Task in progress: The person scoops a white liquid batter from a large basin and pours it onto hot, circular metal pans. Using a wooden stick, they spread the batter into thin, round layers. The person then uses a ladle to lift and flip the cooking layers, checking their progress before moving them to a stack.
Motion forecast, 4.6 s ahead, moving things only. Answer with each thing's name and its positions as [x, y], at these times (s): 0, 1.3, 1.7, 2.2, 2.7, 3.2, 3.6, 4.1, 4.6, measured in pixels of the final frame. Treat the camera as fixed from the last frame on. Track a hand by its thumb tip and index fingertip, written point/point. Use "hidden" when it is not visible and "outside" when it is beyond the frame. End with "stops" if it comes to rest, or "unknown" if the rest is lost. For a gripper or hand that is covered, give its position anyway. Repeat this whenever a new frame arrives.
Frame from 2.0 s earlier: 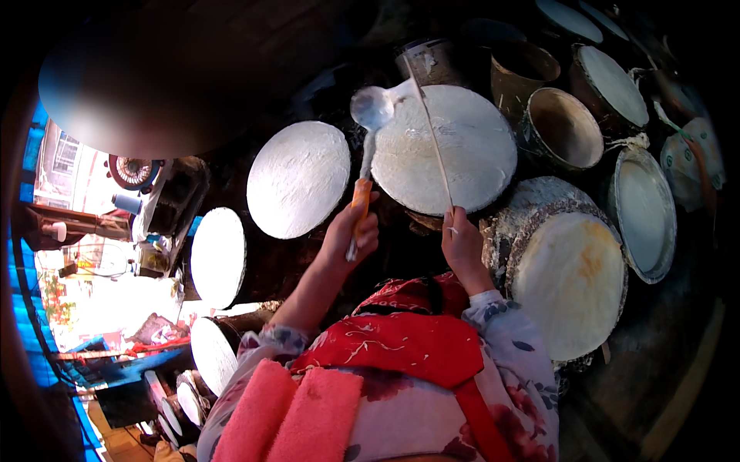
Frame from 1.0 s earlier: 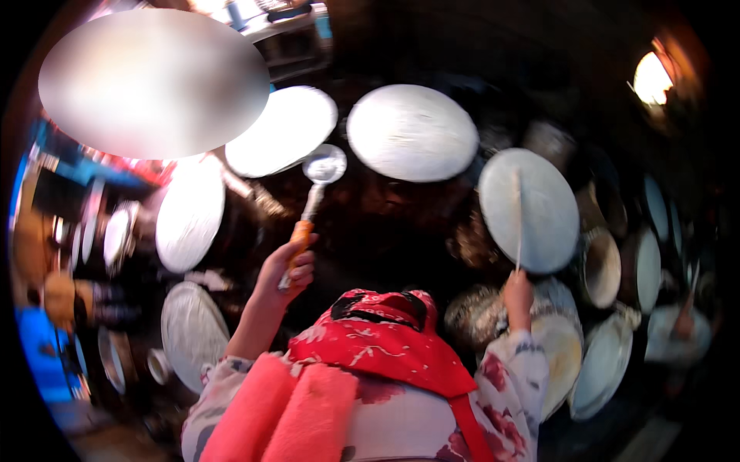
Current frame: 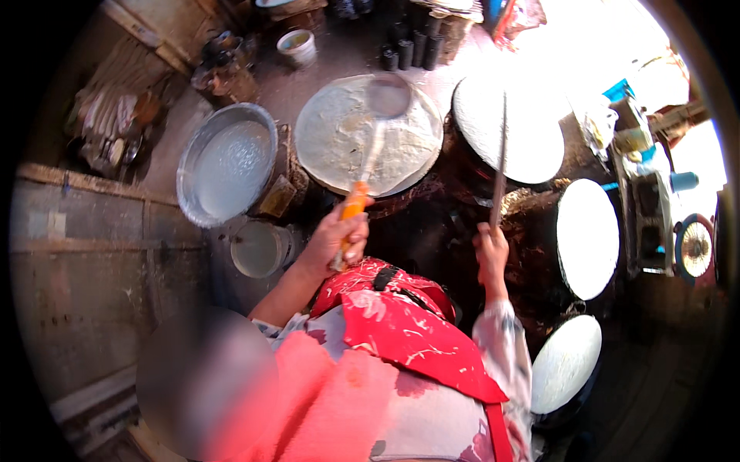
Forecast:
metal ladle with orange handle: [368, 167] [398, 215] [443, 285] [437, 285] [274, 219] [238, 177] [240, 208] [173, 184] [186, 165]
long flat wooden spreading stick: [501, 167] outside outside [398, 438] [374, 281] [328, 244] [281, 203] [214, 166] [281, 144]
thin round cream-colored flatbread: [368, 134] outside outside outside hidden hidden hidden hidden hidden
left hand: [358, 217]/[371, 204] [350, 220]/[367, 225] [401, 277]/[414, 281] [389, 272]/[403, 282] [253, 254]/[271, 246] [234, 199]/[230, 193] [236, 222]/[243, 228] [172, 219]/[186, 216] [198, 190]/[202, 193]
right hand: [483, 229]/[480, 228] outside outside [344, 436]/[344, 442] [383, 340]/[388, 344] [358, 289]/[367, 295] [302, 244]/[304, 258] [241, 204]/[248, 221] [300, 193]/[301, 207]

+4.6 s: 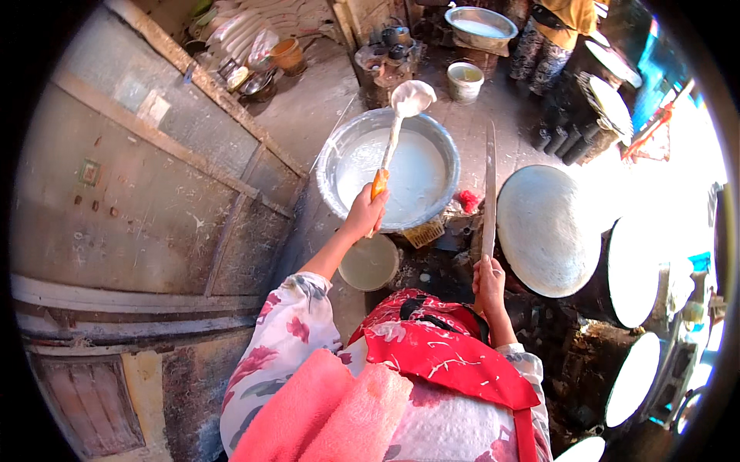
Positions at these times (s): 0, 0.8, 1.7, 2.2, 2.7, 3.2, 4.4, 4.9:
metal ladle with orange handle: [387, 156] [570, 248] [537, 201] [511, 198] [492, 208] [473, 221] [462, 247] [475, 267]
long flat wooden spreading stick: [489, 199] [579, 282] [569, 219] [584, 227] [545, 208] [569, 208] [561, 253] [536, 271]
left hand: [390, 191]/[388, 196] [547, 271]/[556, 247] [520, 234]/[519, 206] [500, 234]/[498, 205] [480, 246]/[473, 221] [470, 260]/[462, 236] [458, 289]/[453, 271] [449, 307]/[454, 277]
right hand: [486, 255]/[478, 267] [546, 313]/[554, 308] [555, 268]/[560, 260] [567, 267]/[575, 257] [550, 263]/[558, 246] [567, 254]/[572, 237] [582, 293]/[581, 279] [549, 329]/[552, 319]

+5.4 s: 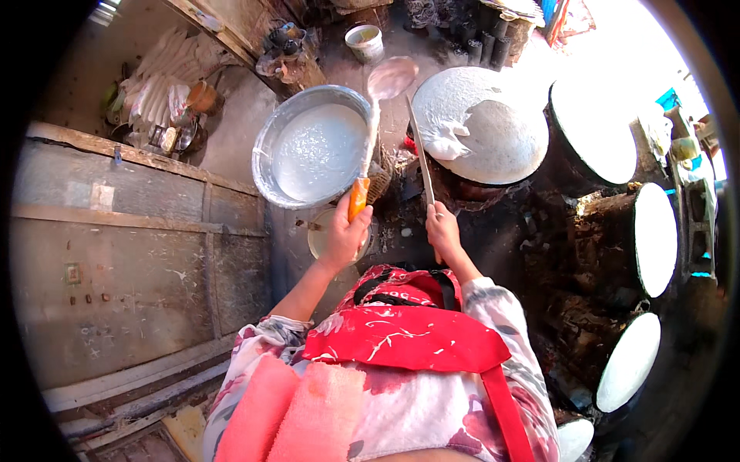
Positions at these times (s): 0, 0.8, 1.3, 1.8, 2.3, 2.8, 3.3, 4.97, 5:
metal ladle with orange handle: [367, 164] [351, 197] [381, 189] [413, 186] [433, 182] [427, 187] [419, 188] [421, 163] [420, 161]
long flat wooden spreading stick: [422, 165] [448, 187] [508, 201] [483, 192] [528, 155] [525, 123] [552, 134] [509, 134] [496, 141]
left hand: [369, 213]/[367, 195] [344, 230]/[353, 227] [374, 223]/[383, 219] [407, 220]/[414, 217] [427, 214]/[432, 213] [424, 225]/[428, 223] [414, 225]/[422, 221] [421, 197]/[418, 199] [421, 195]/[418, 197]
right hand: [433, 212]/[432, 210] [458, 232]/[457, 238] [504, 241]/[498, 246] [518, 244]/[517, 247] [545, 210]/[546, 214] [556, 170]/[556, 174] [552, 190]/[553, 192] [535, 187]/[534, 187] [528, 191]/[527, 192]

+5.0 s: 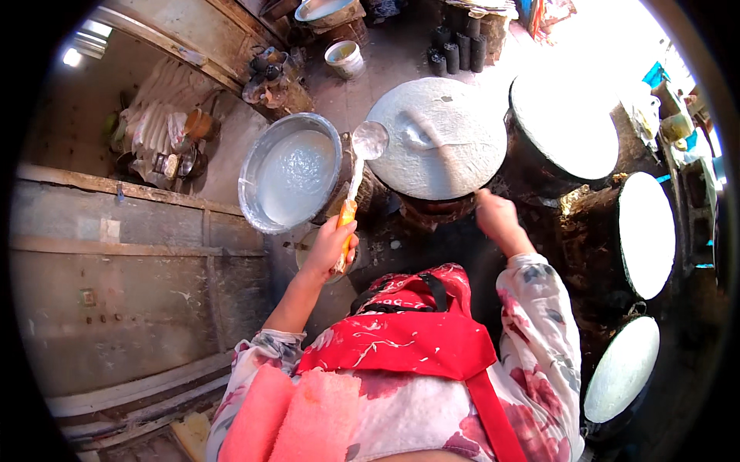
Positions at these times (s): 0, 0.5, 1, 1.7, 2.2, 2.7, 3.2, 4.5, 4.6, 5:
metal ladle with orange handle: [353, 191] [362, 188] [314, 185] [275, 171] [403, 108] [437, 132] [430, 133] [351, 116] [333, 127] [288, 196]
long flat wooden spreading stick: [445, 154] [414, 172] [367, 170] [388, 215] [449, 178] [494, 146] [489, 138] [449, 142] [429, 147] [462, 127]
left hand: [355, 223]/[355, 224] [365, 217]/[364, 218] [301, 202]/[318, 201] [269, 189]/[282, 187] [400, 133]/[405, 132] [436, 165]/[431, 152] [428, 166]/[420, 146] [343, 141]/[364, 134] [329, 153]/[346, 147] [291, 217]/[300, 211]
right hand: [484, 201]/[484, 201] [419, 230]/[424, 234] [395, 205]/[402, 209] [425, 244]/[431, 246] [477, 236]/[483, 240] [507, 194]/[504, 200] [496, 187]/[496, 190] [479, 187]/[483, 192] [476, 183]/[481, 187] [478, 167]/[479, 172]

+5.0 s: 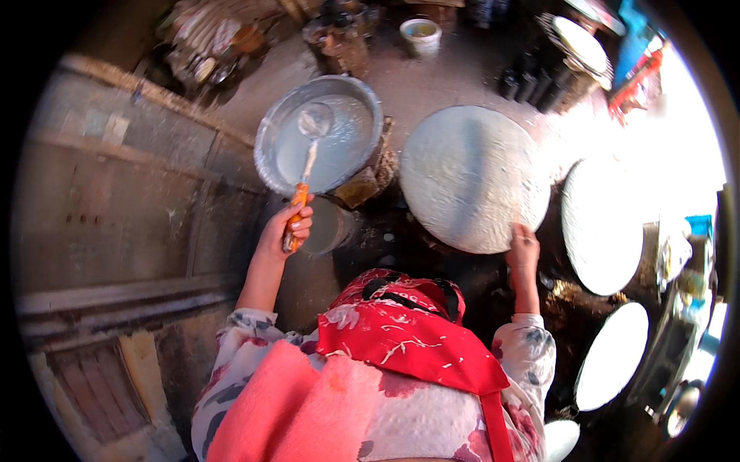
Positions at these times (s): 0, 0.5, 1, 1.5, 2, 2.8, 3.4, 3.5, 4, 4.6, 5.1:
metal ladle with orange handle: [305, 178] [326, 156] [321, 182] [231, 113] [245, 138] [473, 359] [533, 378] [537, 376] [541, 372] [524, 359] [517, 356]
long flat wooden spreading stick: [509, 185] [455, 203] [426, 194] [412, 172] [433, 189] [498, 386] [519, 426] [520, 427] [538, 417] [589, 333] [615, 317]
thin round white flatbread: [612, 356] [612, 356] [612, 356] [612, 356] [612, 356] [612, 356] [612, 356] [612, 356] [612, 356] [599, 369] [611, 368]
left hand: [300, 202]/[311, 198] [320, 174]/[316, 172] [315, 193]/[318, 202] [218, 142]/[230, 142] [254, 161]/[257, 165] [451, 340]/[452, 360] [517, 371]/[516, 383] [522, 370]/[522, 381] [527, 366]/[527, 378] [504, 360]/[509, 369] [498, 360]/[503, 367]
right hand: [503, 232]/[501, 235] [469, 266]/[473, 260] [419, 265]/[420, 260] [406, 241]/[404, 239] [419, 258]/[417, 256] [448, 389]/[447, 387] [483, 436]/[479, 440] [482, 438]/[478, 443] [502, 443]/[502, 448] [567, 377]/[571, 382] [613, 373]/[612, 372]

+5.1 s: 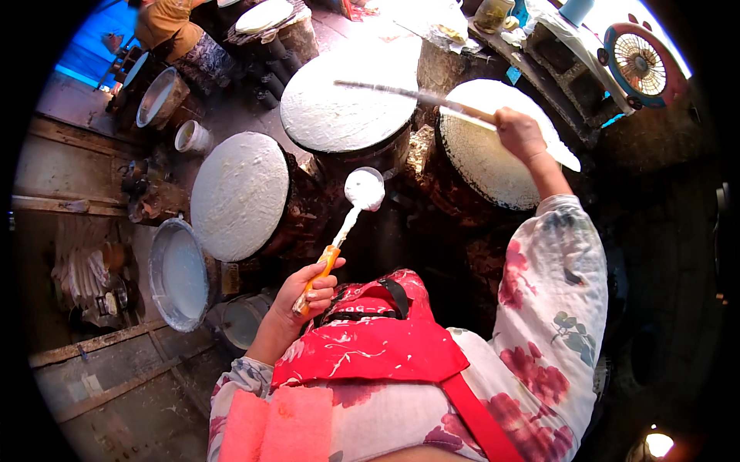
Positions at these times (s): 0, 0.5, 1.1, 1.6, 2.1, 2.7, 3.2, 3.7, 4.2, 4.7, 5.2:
metal ladle with orange handle: [339, 239] [347, 231] [387, 279] [411, 302] [408, 247] [490, 125] [513, 119] [474, 80] [457, 78] [425, 77] [390, 78]
long flat wooden spreading stick: [419, 97] [680, 228] outside outside [489, 453] [508, 223] [519, 165] [538, 156] [514, 126] stops
thin round white flatbread: [509, 125] [583, 239] outside outside outside outside outside outside hidden hidden hidden
left hand: [321, 263]/[342, 261] [324, 245]/[344, 251] [364, 258]/[375, 277] [388, 287]/[397, 309] [368, 246]/[393, 268] [467, 143]/[467, 140] [476, 131]/[499, 116] [447, 104]/[462, 81] [428, 103]/[438, 77] [406, 108]/[411, 81] [373, 110]/[377, 88]
right hand: [503, 122]/[502, 123] [632, 267]/[626, 274] outside outside [422, 456]/[420, 453] [469, 249]/[465, 246] [478, 189]/[481, 196] [495, 191]/[509, 192] [482, 172]/[501, 170] [502, 163]/[517, 164] [509, 167]/[514, 168]

